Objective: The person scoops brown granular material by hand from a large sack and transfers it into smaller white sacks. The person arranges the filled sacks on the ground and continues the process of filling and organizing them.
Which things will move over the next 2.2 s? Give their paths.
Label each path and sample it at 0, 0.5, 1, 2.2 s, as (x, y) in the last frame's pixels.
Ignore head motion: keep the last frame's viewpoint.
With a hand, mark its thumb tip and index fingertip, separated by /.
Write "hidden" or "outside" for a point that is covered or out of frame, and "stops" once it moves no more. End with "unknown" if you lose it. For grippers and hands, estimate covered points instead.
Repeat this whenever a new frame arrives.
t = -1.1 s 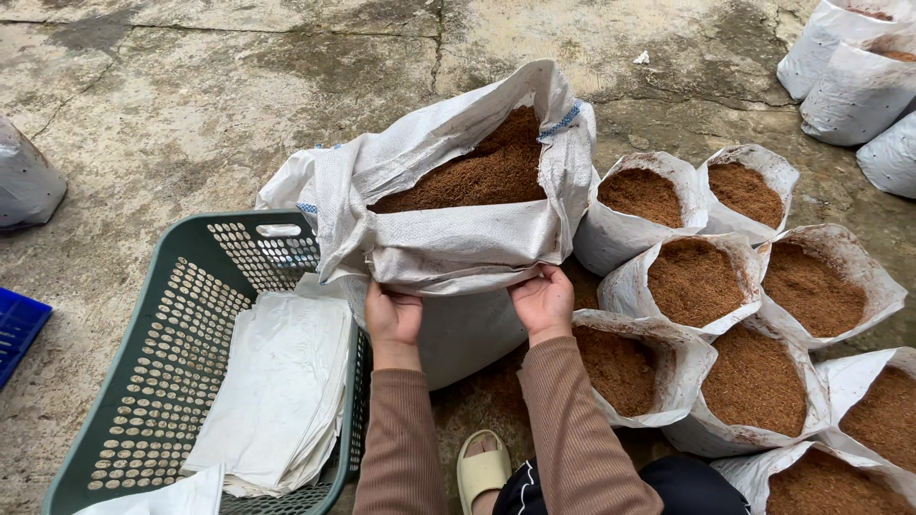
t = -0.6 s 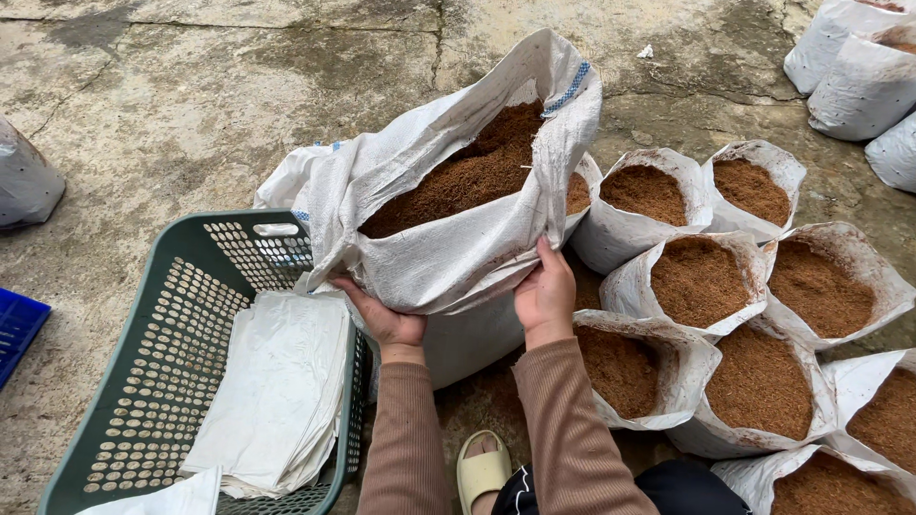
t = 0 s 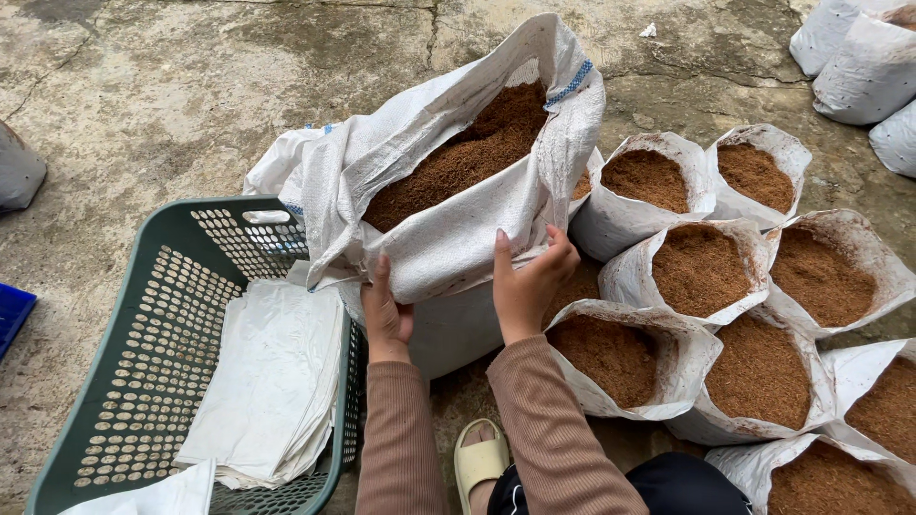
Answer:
left hand: (383, 258)/(382, 247) (390, 252)/(405, 234) (406, 268)/(406, 263) (418, 260)/(402, 263)
right hand: (502, 236)/(547, 231) (493, 238)/(508, 231) (510, 256)/(502, 244) (531, 229)/(541, 230)

